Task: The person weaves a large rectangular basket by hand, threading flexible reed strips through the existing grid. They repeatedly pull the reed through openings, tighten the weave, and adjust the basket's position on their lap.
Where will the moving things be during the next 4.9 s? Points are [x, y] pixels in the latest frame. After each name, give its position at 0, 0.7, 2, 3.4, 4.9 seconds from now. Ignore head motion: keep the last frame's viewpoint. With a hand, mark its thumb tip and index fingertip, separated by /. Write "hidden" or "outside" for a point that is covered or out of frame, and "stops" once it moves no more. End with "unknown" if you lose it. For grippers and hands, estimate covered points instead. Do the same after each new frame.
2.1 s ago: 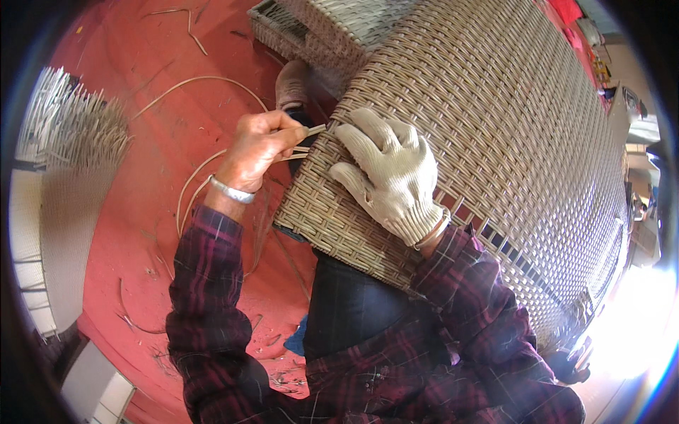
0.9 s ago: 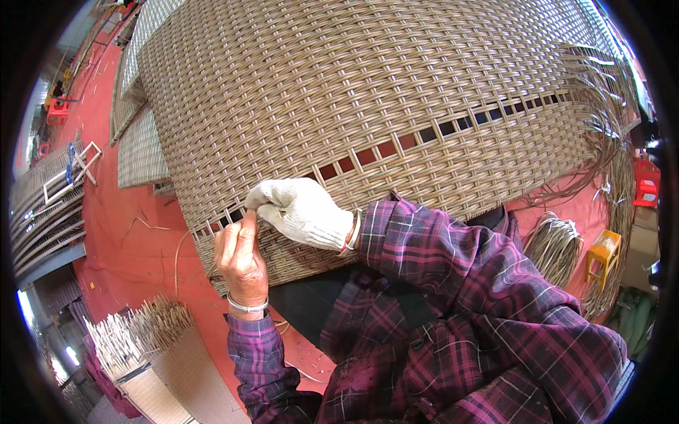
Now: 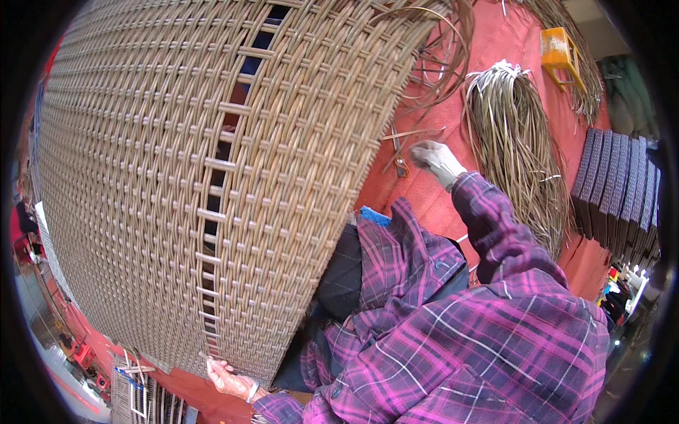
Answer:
large woven wicker basket: [196, 170] [196, 170] [196, 170] [190, 335] [190, 332]
long flexible reed strips: [206, 358] [210, 388] [247, 400] [244, 403] [248, 405]
metal weaving tool with orange end: [398, 154] hidden [284, 381] [241, 413] [241, 406]
left hand: [210, 361]/[208, 356] [214, 389]/[213, 386] [255, 403]/[250, 402] stops
right hand: [410, 151]/[404, 152] [403, 195]/[404, 192] [324, 378]/[317, 371] [241, 408]/[230, 399] [242, 401]/[238, 399]

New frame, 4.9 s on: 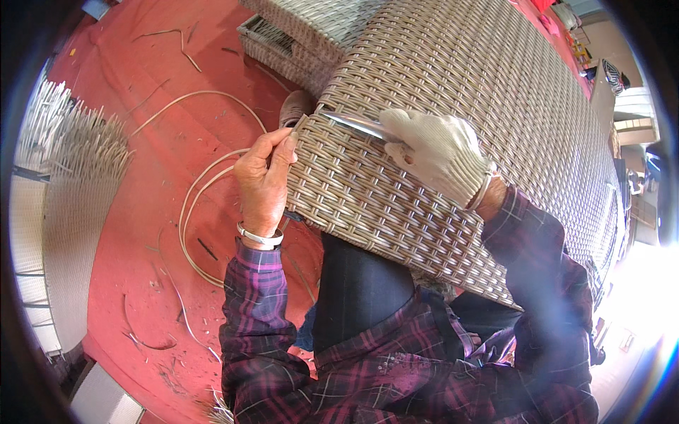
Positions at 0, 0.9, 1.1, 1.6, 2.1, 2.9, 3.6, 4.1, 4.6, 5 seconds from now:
large woven wicker basket: [462, 117] [465, 127] [463, 125] [465, 128] [460, 129] [464, 132] [480, 133] [479, 130] [472, 118] [465, 129]
long flexible reed strips: [299, 125] [301, 111] [304, 105] [311, 97] [314, 105] [317, 101] [394, 133] [382, 79] [351, 111] [334, 128]
metal weaving tool with orange end: [369, 127] [335, 111] [338, 114] [346, 112] [348, 115] [355, 127] [421, 154] [410, 139] [396, 131] [383, 133]
left hand: [289, 139]/[292, 131] [288, 119]/[295, 113] [289, 108]/[288, 109] [297, 93]/[295, 93] [306, 98]/[305, 101] [316, 92]/[322, 86] [379, 137]/[397, 121] [359, 98]/[360, 88] [331, 113]/[334, 106] [311, 124]/[317, 121]
right hand: [390, 143]/[398, 137] [343, 125]/[352, 108] [340, 124]/[348, 107] [349, 123]/[349, 105] [345, 124]/[351, 102] [354, 130]/[343, 115] [431, 175]/[416, 141] [443, 164]/[429, 137] [428, 146]/[426, 134] [400, 153]/[404, 135]

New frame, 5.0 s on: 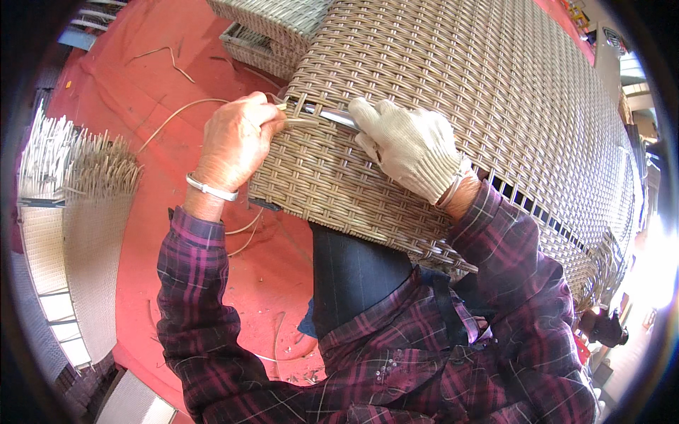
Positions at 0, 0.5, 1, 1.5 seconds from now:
large woven wicker basket: [440, 101] [455, 104] [455, 102] [461, 107]
long flexible reed strips: [297, 122] [299, 103] [315, 103] [306, 100]
metal weaving tool with orange end: [342, 119] [343, 113] [361, 116] [360, 119]
left hand: [274, 123]/[279, 118] [281, 103]/[279, 103] [306, 97]/[297, 96] [290, 92]/[299, 85]
right hand: [362, 135]/[364, 117] [360, 123]/[357, 108] [372, 126]/[368, 112] [381, 134]/[367, 110]

